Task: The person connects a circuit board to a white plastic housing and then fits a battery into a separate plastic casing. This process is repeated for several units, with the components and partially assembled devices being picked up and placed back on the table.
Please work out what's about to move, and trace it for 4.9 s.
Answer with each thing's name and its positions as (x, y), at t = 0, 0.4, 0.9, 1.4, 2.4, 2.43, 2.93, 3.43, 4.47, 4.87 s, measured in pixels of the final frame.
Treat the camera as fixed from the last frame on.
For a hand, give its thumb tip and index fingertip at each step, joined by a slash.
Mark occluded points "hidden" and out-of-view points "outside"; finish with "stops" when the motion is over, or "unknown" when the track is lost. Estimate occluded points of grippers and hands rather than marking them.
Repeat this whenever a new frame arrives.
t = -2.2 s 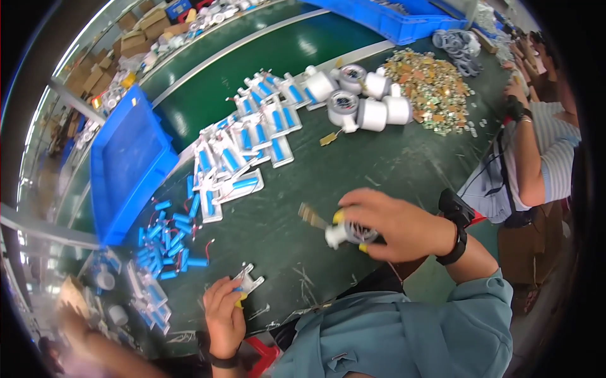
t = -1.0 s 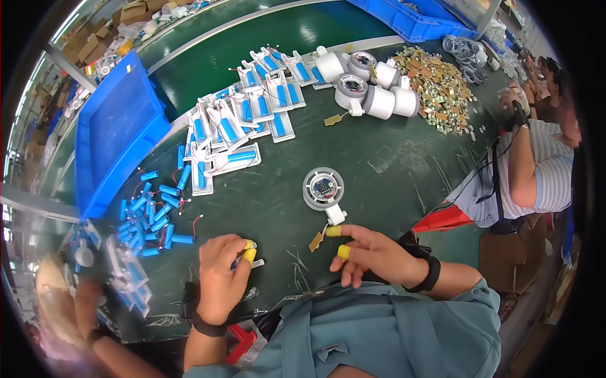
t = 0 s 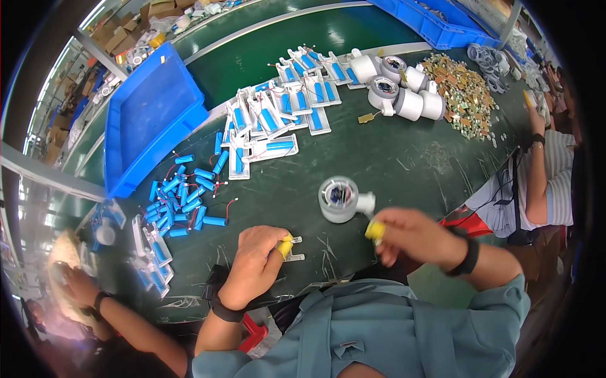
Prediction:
white round housing with wired circuit board: (340, 199) (356, 164) (330, 156) (328, 172) (315, 170) (315, 170) (311, 170) (311, 173) stops
white plastic casing with blue battery: (288, 249) (287, 251) (279, 250) (294, 251) (293, 243) (294, 242) (302, 248) (300, 249) (301, 253) (291, 252)
left hand: (279, 251)/(286, 238) (279, 253)/(286, 242) (269, 250)/(273, 238) (289, 243)/(290, 225) (282, 243)/(288, 227) (281, 241)/(288, 225) (293, 240)/(300, 227) (293, 242)/(296, 229) (294, 242)/(298, 229) (279, 244)/(291, 231)
right hand: (377, 226)/(370, 232) (346, 209)/(340, 200) (335, 195)/(324, 205) (312, 225)/(307, 223) (319, 231)/(310, 232) (319, 231)/(310, 232) (321, 231)/(311, 230) (322, 232)/(314, 232) (319, 233)/(310, 232) (316, 233)/(304, 237)

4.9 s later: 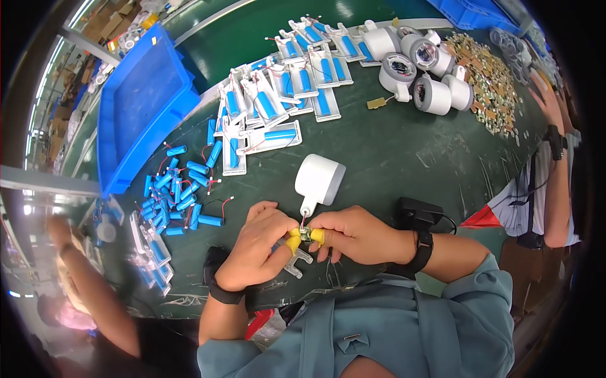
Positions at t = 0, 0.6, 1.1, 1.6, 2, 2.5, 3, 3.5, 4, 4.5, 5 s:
white round housing with wired circuit board: (319, 180) (312, 181) (320, 177) (155, 257) (103, 252) stops
white plastic casing with blue battery: (294, 259) (291, 259) (291, 254) (124, 270) (133, 230) (112, 232) stops
white round housing with wired circuit board: (397, 74) (397, 74) (397, 74) (397, 74) (397, 74) (397, 74) (394, 73) (379, 117) (369, 128) (356, 132) (357, 134)
left hand: (282, 244)/(295, 232) (284, 247)/(294, 234) (281, 244)/(288, 220) (107, 267)/(103, 258) (132, 235)/(129, 225) (244, 212)/(246, 201) (245, 216)/(249, 206) (257, 220)/(259, 208) (248, 209)/(243, 188) (243, 181)/(234, 176) (201, 222)/(198, 201)
right hand: (322, 234)/(309, 236) (317, 236)/(306, 240) (321, 238)/(310, 242) (323, 241)/(314, 247) (323, 237)/(313, 242) (325, 218)/(312, 216) (385, 116)/(383, 105) (402, 160)/(387, 148) (375, 180)/(363, 172) (362, 190)/(349, 176) (355, 199)/(344, 180)

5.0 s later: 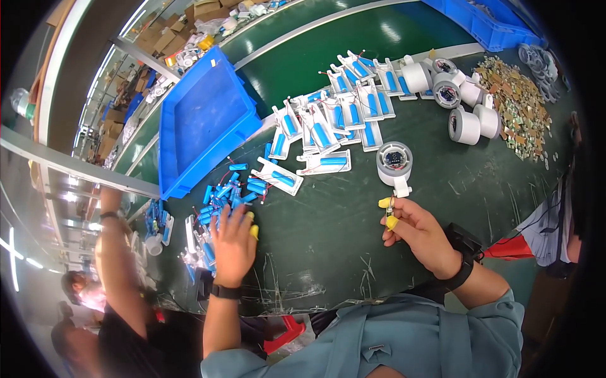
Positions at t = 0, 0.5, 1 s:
white plastic casing with blue battery: (278, 177) (326, 226) (336, 268)
left hand: (253, 232)/(253, 213) (313, 264)/(314, 251) (329, 264)/(331, 248)

